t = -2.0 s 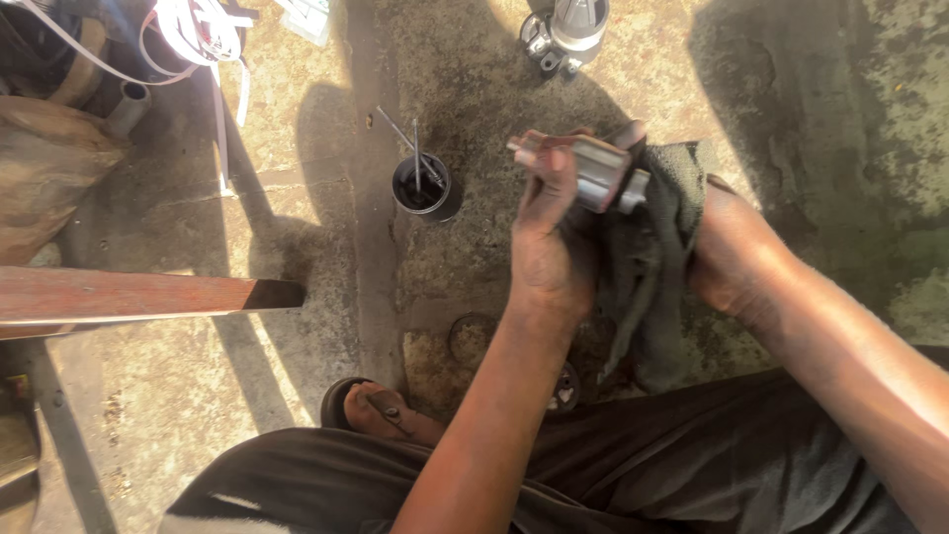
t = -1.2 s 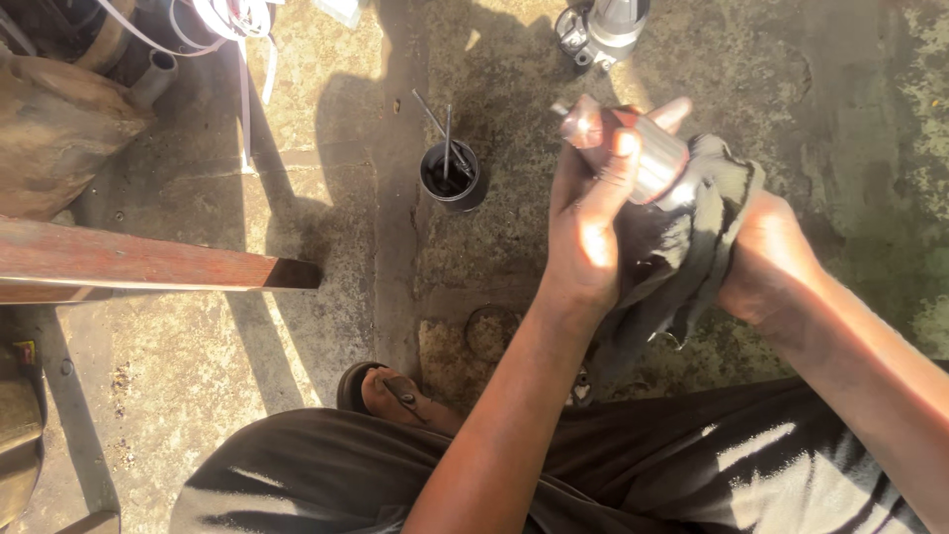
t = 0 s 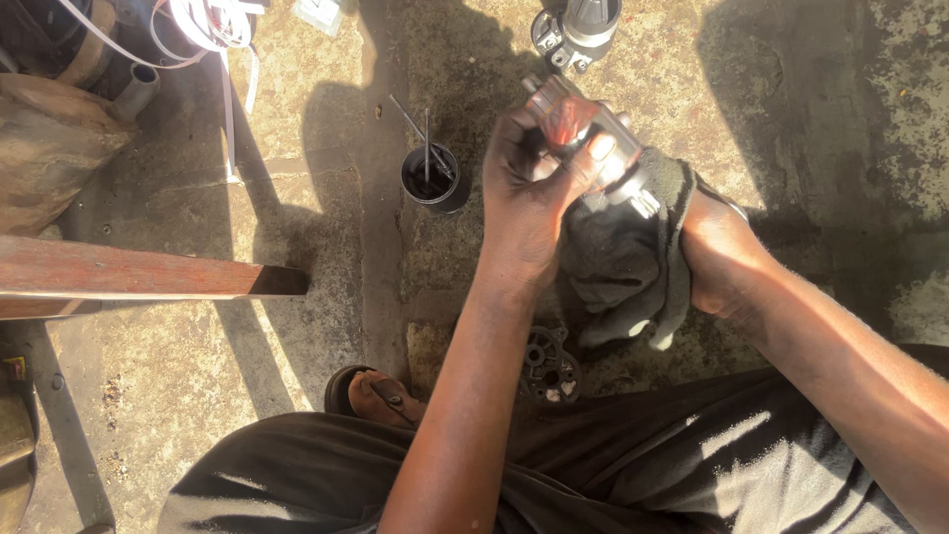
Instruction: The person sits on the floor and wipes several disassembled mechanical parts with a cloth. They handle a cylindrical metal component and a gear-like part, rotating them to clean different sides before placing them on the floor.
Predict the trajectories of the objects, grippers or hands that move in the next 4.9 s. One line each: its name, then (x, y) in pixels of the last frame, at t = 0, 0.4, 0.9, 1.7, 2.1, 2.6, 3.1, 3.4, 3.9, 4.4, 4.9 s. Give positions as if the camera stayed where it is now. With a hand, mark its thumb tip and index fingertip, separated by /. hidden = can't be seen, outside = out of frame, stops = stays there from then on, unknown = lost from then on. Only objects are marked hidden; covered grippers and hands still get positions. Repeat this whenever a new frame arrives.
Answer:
cylindrical metal armature with copper windings: (590, 141) (568, 141) (576, 171) (588, 189) (548, 179) (602, 196) (564, 176) (583, 190) (579, 193) (564, 190) (551, 176)
grey-green cloth: (630, 252) (650, 203) (657, 197) (675, 190) (742, 169) (656, 175) (608, 261) (719, 161) (652, 197) (642, 228) (729, 167)
left hand: (601, 146)/(566, 112) (613, 138)/(542, 125) (580, 129)/(573, 144) (578, 135)/(602, 162) (497, 129)/(537, 138) (531, 140)/(607, 152) (505, 123)/(556, 146) (534, 124)/(586, 153) (528, 132)/(592, 156) (507, 133)/(567, 145) (491, 131)/(561, 140)
right hand: (655, 174)/(621, 202) (622, 224)/(616, 202) (634, 220)/(626, 206) (643, 213)/(645, 201) (847, 82)/(819, 75) (653, 208)/(626, 203) (610, 289)/(605, 292) (717, 178)/(701, 189) (656, 234)/(649, 243) (651, 246)/(623, 224) (752, 128)/(731, 109)

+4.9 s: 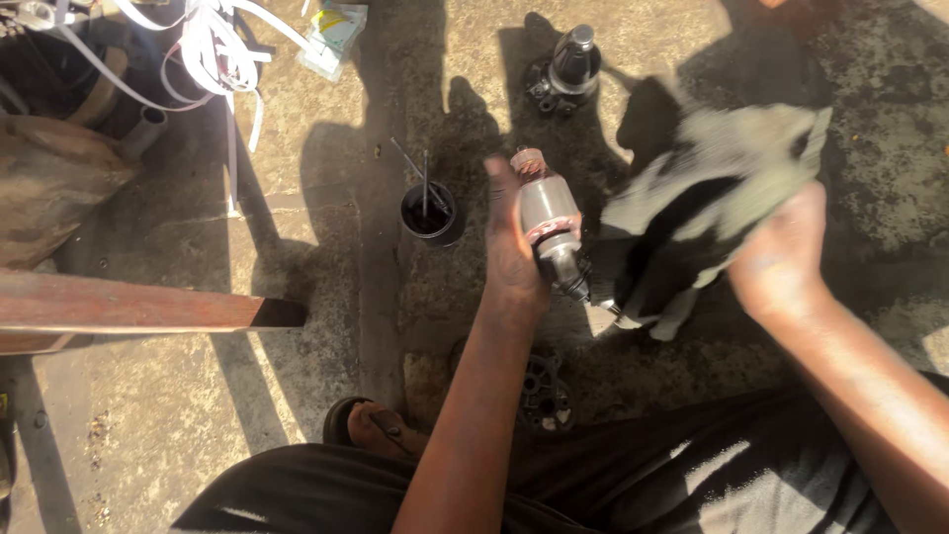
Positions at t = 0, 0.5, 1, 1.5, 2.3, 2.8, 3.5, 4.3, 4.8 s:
cylindrical metal armature with copper windings: (547, 211) (609, 212) (616, 219) (617, 221) (617, 252) (607, 264) (584, 214) (650, 96) (634, 131)
grey-green cloth: (709, 208) (677, 221) (669, 217) (691, 216) (660, 257) (683, 290) (861, 124) outside outside
left hand: (493, 168)/(556, 178) (640, 240)/(600, 188) (628, 249)/(609, 178) (621, 252)/(610, 179) (637, 292)/(623, 225) (597, 274)/(607, 218) (569, 235)/(572, 191) (632, 120)/(651, 65) (542, 138)/(535, 89)
right hand: (728, 175)/(709, 157) (693, 195)/(665, 199) (649, 233)/(643, 219) (662, 244)/(658, 243) (651, 251)/(660, 232) (662, 251)/(661, 229) outside/(946, 5) outside outside

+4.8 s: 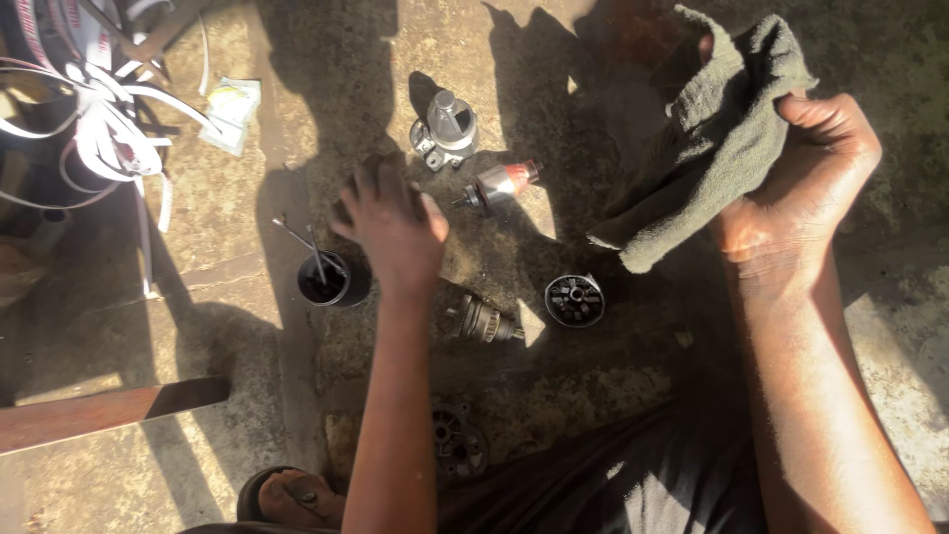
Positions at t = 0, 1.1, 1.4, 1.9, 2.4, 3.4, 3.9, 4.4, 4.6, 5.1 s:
cylindrical metal armature with copper windings: (497, 185) (497, 130) (451, 194) (434, 184) stops
grey-green cloth: (712, 141) (647, 179) (629, 128) (472, 295) (533, 316) (576, 330) (652, 225) (631, 225) (612, 193) (546, 269)
metal pinion gear with shaft: (479, 317) (479, 317) (479, 317) (479, 317) (479, 317) (479, 317) (479, 317) (482, 313) (469, 295) (468, 287)
left hand: (414, 202)/(398, 160) (519, 159)/(514, 125) (458, 219)/(453, 194) (402, 272)/(426, 248) (385, 307)/(474, 260) (382, 279)/(469, 237) (471, 287)/(464, 256) (489, 334)/(477, 291) (493, 326)/(471, 293) (492, 319)/(460, 265)
right hand: (792, 99)/(766, 55) (707, 86)/(667, 90) (677, 109)/(640, 126) (561, 193)/(533, 209) (639, 163)/(607, 189) (557, 282)/(540, 247) (720, 210)/(712, 178) (647, 219)/(650, 192) (597, 217)/(601, 189) (541, 253)/(519, 233)

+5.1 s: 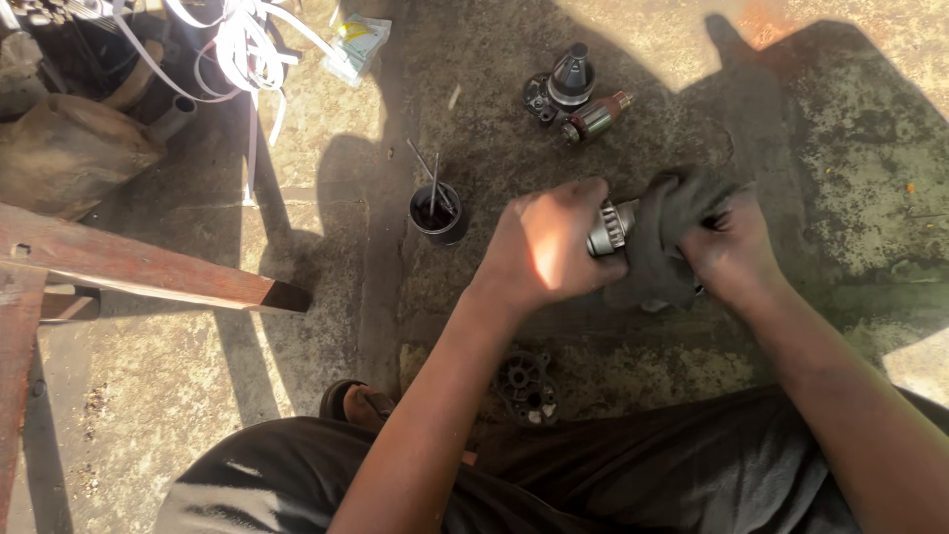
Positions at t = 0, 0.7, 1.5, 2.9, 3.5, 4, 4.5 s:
grey-green cloth: (670, 234) (695, 240) (713, 313) (692, 240) (656, 252) (650, 265) (643, 268)
metal pinion gear with shaft: (609, 227) (625, 239) (651, 279) (617, 236) (606, 247) hidden hidden
left hand: (612, 270)/(595, 211) (643, 279)/(628, 256) (661, 329)/(670, 283) (629, 273)/(601, 223) (607, 283)/(602, 206) (603, 273)/(608, 211) (595, 248)/(602, 219)
right hand: (668, 219)/(651, 195) (680, 227)/(662, 207) (737, 265)/(671, 223) (679, 239)/(668, 206) (649, 253)/(637, 239) (644, 258)/(630, 240) (635, 233)/(625, 236)

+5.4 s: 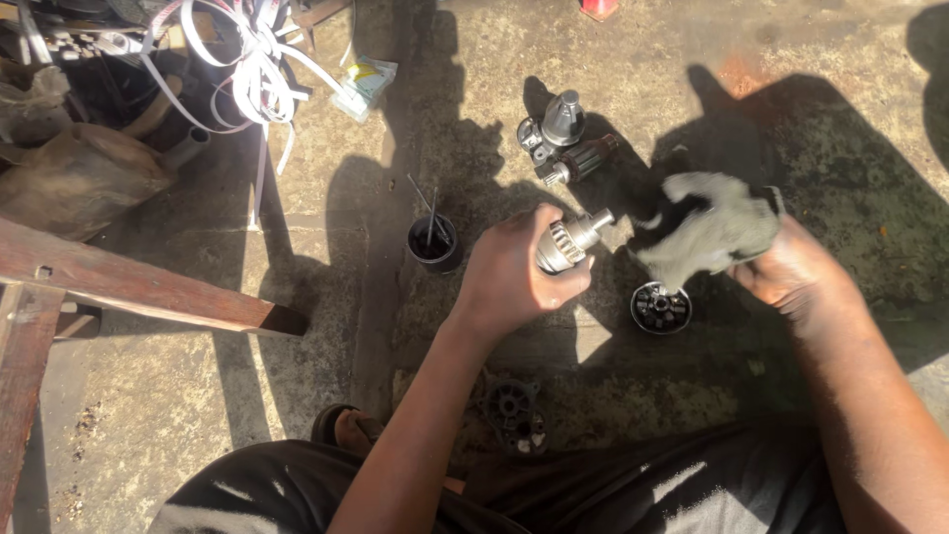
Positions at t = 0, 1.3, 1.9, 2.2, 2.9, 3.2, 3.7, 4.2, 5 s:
grey-green cloth: (709, 230) (682, 269) (631, 293) (654, 300) (668, 281) (710, 246) (673, 269) (681, 272) (668, 280)
metal pinion gear with shaft: (571, 240) (582, 253) (592, 276) (606, 271) (604, 263) (605, 255) (601, 250) (611, 264) (639, 277)
left hand: (588, 272)/(565, 232) (608, 284)/(603, 271) (604, 299)/(580, 270) (622, 300)/(597, 272) (617, 291)/(591, 280) (624, 286)/(608, 262) (618, 281)/(599, 261) (623, 295)/(609, 264) (623, 282)/(622, 250)
right hand: (704, 217)/(678, 193) (626, 308)/(668, 235) (622, 282)/(618, 272) (637, 269)/(631, 257) (653, 265)/(651, 245) (736, 201)/(724, 183) (648, 271)/(643, 239) (662, 250)/(639, 230) (661, 252)/(650, 238)

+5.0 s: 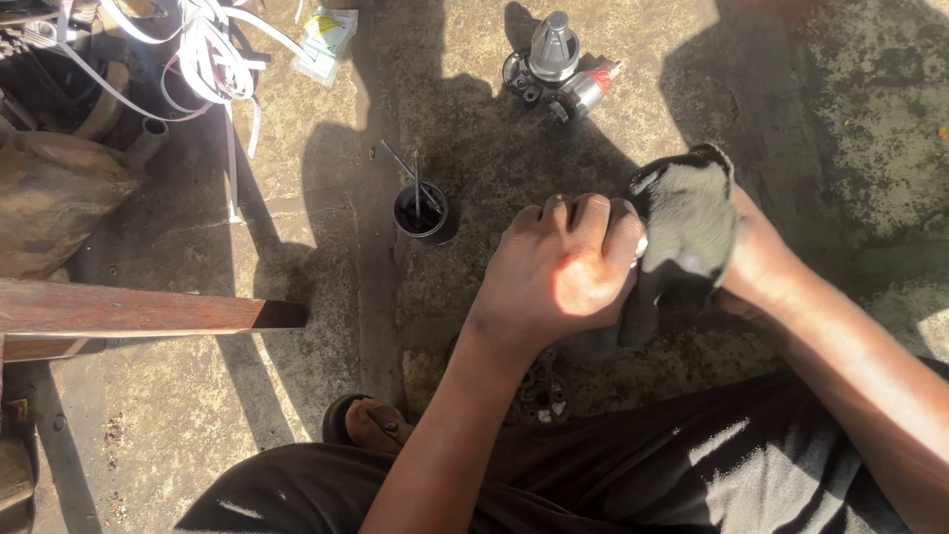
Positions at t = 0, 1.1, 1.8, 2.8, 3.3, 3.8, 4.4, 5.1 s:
grey-green cloth: (679, 237) (698, 229) (653, 227) (632, 236) (632, 243) (632, 254) (632, 257) (710, 205)
metal pinion gear with shaft: (639, 246) (647, 239) hidden hidden hidden hidden hidden (621, 223)
left hand: (622, 254)/(616, 219) (618, 225)/(616, 212) (596, 227)/(593, 208) (586, 228)/(588, 209) (588, 222)/(590, 205) (613, 233)/(597, 211) (592, 232)/(597, 210) (622, 248)/(593, 208)
right hand: (668, 207)/(655, 191) (672, 200)/(660, 198) (644, 258)/(632, 217) (624, 244)/(619, 214) (635, 237)/(624, 207) (634, 205)/(629, 209) (627, 209)/(614, 202) (770, 136)/(725, 141)

